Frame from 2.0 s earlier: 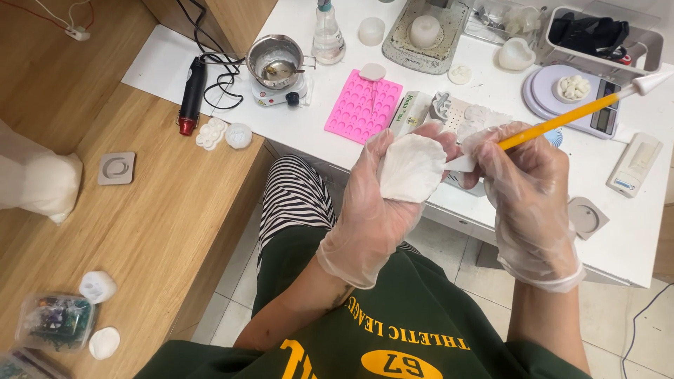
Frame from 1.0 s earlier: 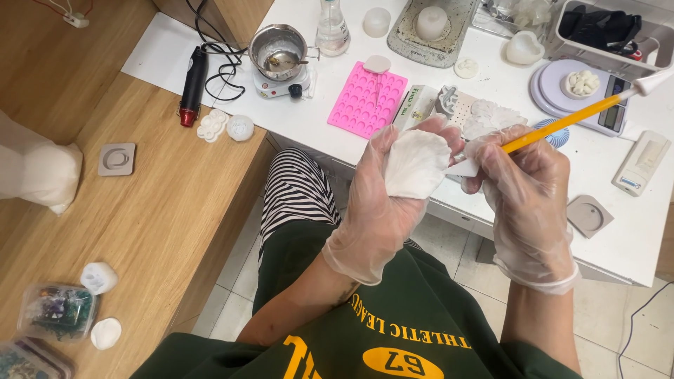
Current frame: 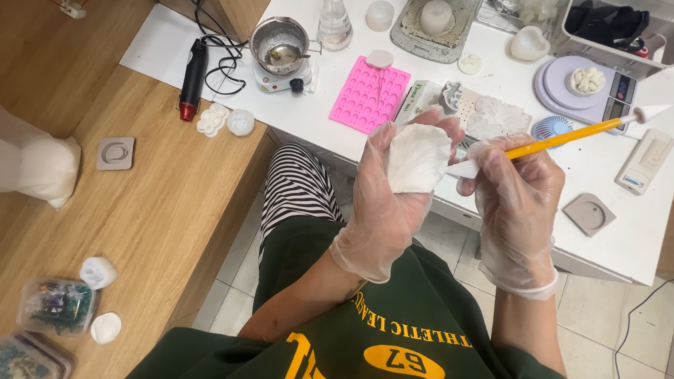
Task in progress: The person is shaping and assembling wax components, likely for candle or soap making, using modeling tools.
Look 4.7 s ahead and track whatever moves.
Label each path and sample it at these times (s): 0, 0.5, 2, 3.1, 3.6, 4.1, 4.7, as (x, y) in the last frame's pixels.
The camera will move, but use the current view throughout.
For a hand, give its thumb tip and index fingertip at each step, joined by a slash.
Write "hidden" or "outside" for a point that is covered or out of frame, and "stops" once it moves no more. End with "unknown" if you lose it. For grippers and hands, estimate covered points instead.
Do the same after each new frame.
white wax petal: (418, 158) (418, 156) (395, 138) (387, 138) (379, 135) stops
yellow modeling tool with white tips: (560, 139) (560, 139) (476, 261) (474, 259) (458, 254) stops
left hand: (387, 123)/(436, 112) (388, 124)/(435, 113) (354, 120)/(392, 83) (347, 120)/(382, 89) (340, 118)/(374, 87) stops
right hand: (493, 149)/(490, 148) (496, 150)/(492, 149) (423, 207)/(430, 201) (416, 200)/(425, 204) (409, 198)/(422, 201) (410, 196)/(424, 204) (420, 190)/(430, 201)

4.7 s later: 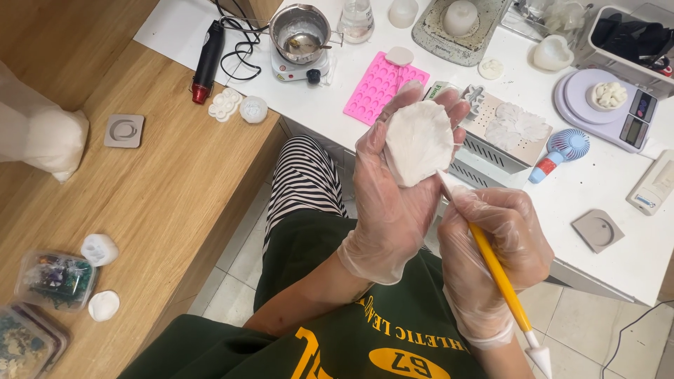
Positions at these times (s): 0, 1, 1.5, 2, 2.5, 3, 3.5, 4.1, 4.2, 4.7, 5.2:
white wax petal: (419, 142) (420, 146) (421, 145) (421, 144) (423, 143) (424, 146) (438, 158) (443, 161) stops
yellow modeling tool with white tips: (495, 271) (513, 253) (511, 248) (516, 252) (514, 251) (530, 259) (629, 122) (623, 119) (622, 117) (611, 111) (626, 128)
left hand: (381, 123)/(419, 92) (382, 124)/(422, 98) (383, 123)/(423, 98) (379, 120)/(425, 94) (385, 118)/(428, 100) (386, 117)/(430, 103) (406, 118)/(470, 120) (413, 117)/(475, 125) (415, 118)/(477, 121) (421, 119)/(478, 129) (421, 115)/(476, 127)
right hand: (455, 201)/(466, 214) (464, 190)/(471, 205) (465, 183)/(470, 198) (467, 188)/(473, 201) (466, 187)/(471, 197) (481, 190)/(491, 195) (563, 119)/(543, 126) (554, 116)/(542, 122) (551, 117)/(538, 124) (528, 116)/(520, 121) (553, 119)/(552, 119)

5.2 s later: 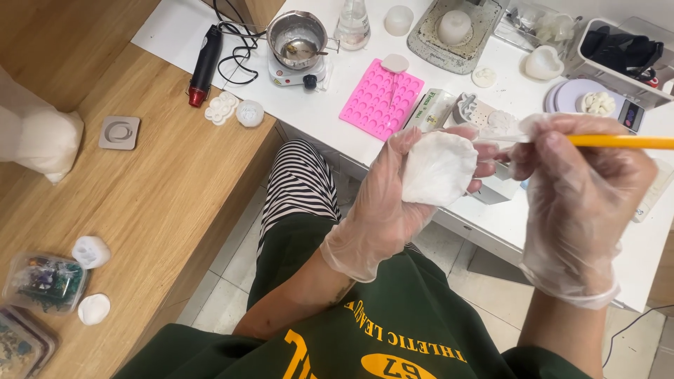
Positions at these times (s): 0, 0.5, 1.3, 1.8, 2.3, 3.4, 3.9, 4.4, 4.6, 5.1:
white wax petal: (438, 168) (439, 174) (447, 180) (451, 183) (454, 189) (452, 198) (452, 200) (450, 202) (451, 207) (454, 215)
yellow modeling tool with white tips: (611, 141) (633, 151) (613, 144) (607, 137) (602, 139) (573, 122) (579, 127) (578, 126) (567, 122) (562, 124)
left hand: (417, 124)/(470, 137) (421, 127)/(471, 141) (430, 129)/(481, 149) (435, 135)/(485, 150) (438, 148)/(483, 161) (452, 149)/(487, 168) (451, 149)/(488, 173) (453, 153)/(487, 175) (457, 160)/(487, 187) (460, 167)/(492, 197)
right hand: (543, 130)/(542, 130) (580, 143)/(567, 142) (561, 141)/(563, 151) (541, 139)/(548, 146) (532, 142)/(540, 153) (512, 146)/(518, 150) (515, 144)/(521, 148) (521, 139)/(518, 146) (517, 142)/(515, 150) (511, 148)/(511, 156)

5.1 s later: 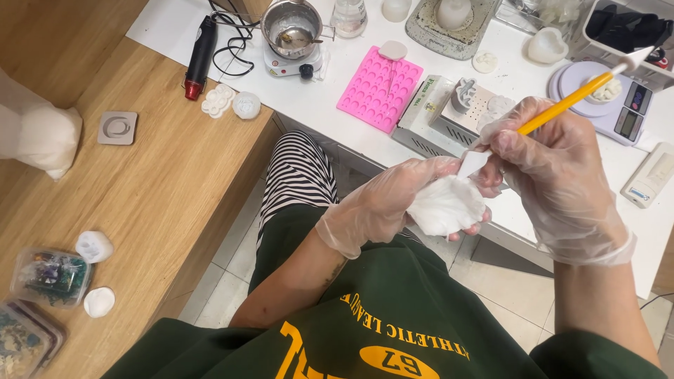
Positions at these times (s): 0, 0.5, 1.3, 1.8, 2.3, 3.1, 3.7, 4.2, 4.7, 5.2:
white wax petal: (447, 205) (447, 203) (447, 199) (444, 191) (442, 184) (441, 184) (442, 189) stops
yellow modeling tool with white tips: (556, 108) (564, 113) (565, 112) (574, 120) (588, 127) (577, 115) (544, 115) (549, 110) (533, 106) (530, 111)
left hand: (452, 156)/(486, 187) (450, 151)/(485, 177) (449, 149)/(487, 176) (437, 139)/(483, 167) (430, 134)/(477, 163) (429, 135)/(471, 157) (435, 142)/(472, 171) (438, 144)/(473, 177) (437, 145)/(471, 178) (434, 142)/(472, 171)
right hand: (504, 135)/(504, 144) (502, 138)/(509, 141) (506, 133)/(516, 138) (504, 143)/(510, 145) (514, 152)/(520, 148) (506, 152)/(516, 147) (488, 160)/(491, 153) (491, 162)/(489, 162) (485, 160)/(486, 162) (479, 164)/(478, 156)

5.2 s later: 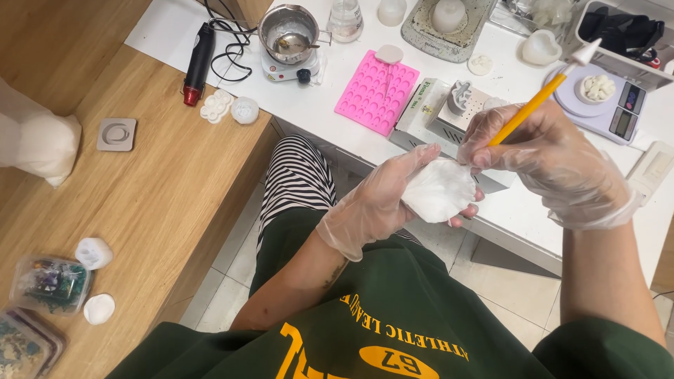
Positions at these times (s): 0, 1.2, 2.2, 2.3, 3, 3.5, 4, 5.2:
white wax petal: (439, 191) (440, 188) (442, 192) (443, 194) (449, 198) (450, 200) (448, 198) (443, 191)
yellow modeling tool with white tips: (527, 111) (542, 110) (513, 120) (508, 121) (502, 115) (492, 115) (516, 107) (500, 115)
left hand: (432, 143)/(470, 171) (429, 139)/(476, 166) (433, 143)/(479, 170) (434, 145)/(480, 173) (438, 142)/(489, 174) (445, 142)/(494, 180) (438, 139)/(491, 181) (429, 135)/(474, 167)
right hand: (476, 163)/(476, 155) (501, 139)/(489, 133) (475, 155)/(477, 147) (471, 156)/(473, 145) (466, 155)/(467, 149) (459, 161)/(460, 156) (480, 154)/(486, 151) (470, 161)/(472, 156)

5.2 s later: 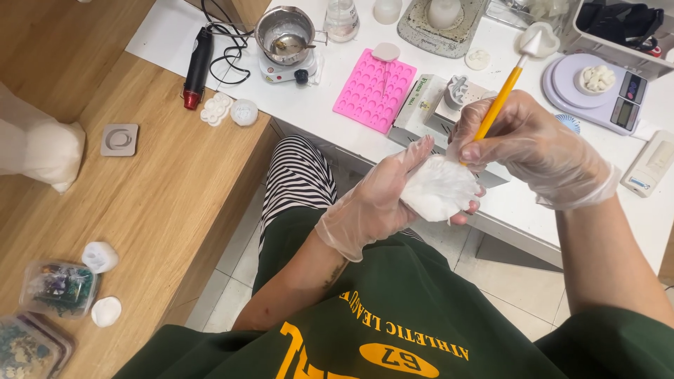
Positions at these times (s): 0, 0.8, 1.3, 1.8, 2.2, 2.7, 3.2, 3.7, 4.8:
white wax petal: (440, 188) (436, 183) (433, 176) (435, 179) (428, 163) (404, 144) (405, 148) (409, 152) (409, 152)
yellow modeling tool with white tips: (494, 111) (495, 115) (505, 111) (503, 121) (529, 118) (580, 148) (545, 141) (521, 139) (512, 136)
left hand: (425, 132)/(470, 164) (420, 129)/(468, 156) (412, 125)/(464, 149) (412, 128)/(464, 151) (393, 119)/(451, 129) (360, 106)/(420, 95) (363, 106)/(420, 94) (368, 110)/(425, 104) (368, 113)/(425, 106)
right hand: (466, 158)/(467, 153) (467, 160)/(466, 149) (490, 120)/(478, 117) (488, 128)/(492, 125) (505, 129)/(509, 125) (551, 151)/(550, 148) (531, 131)/(524, 139) (502, 134)/(498, 139) (502, 124)/(489, 140)

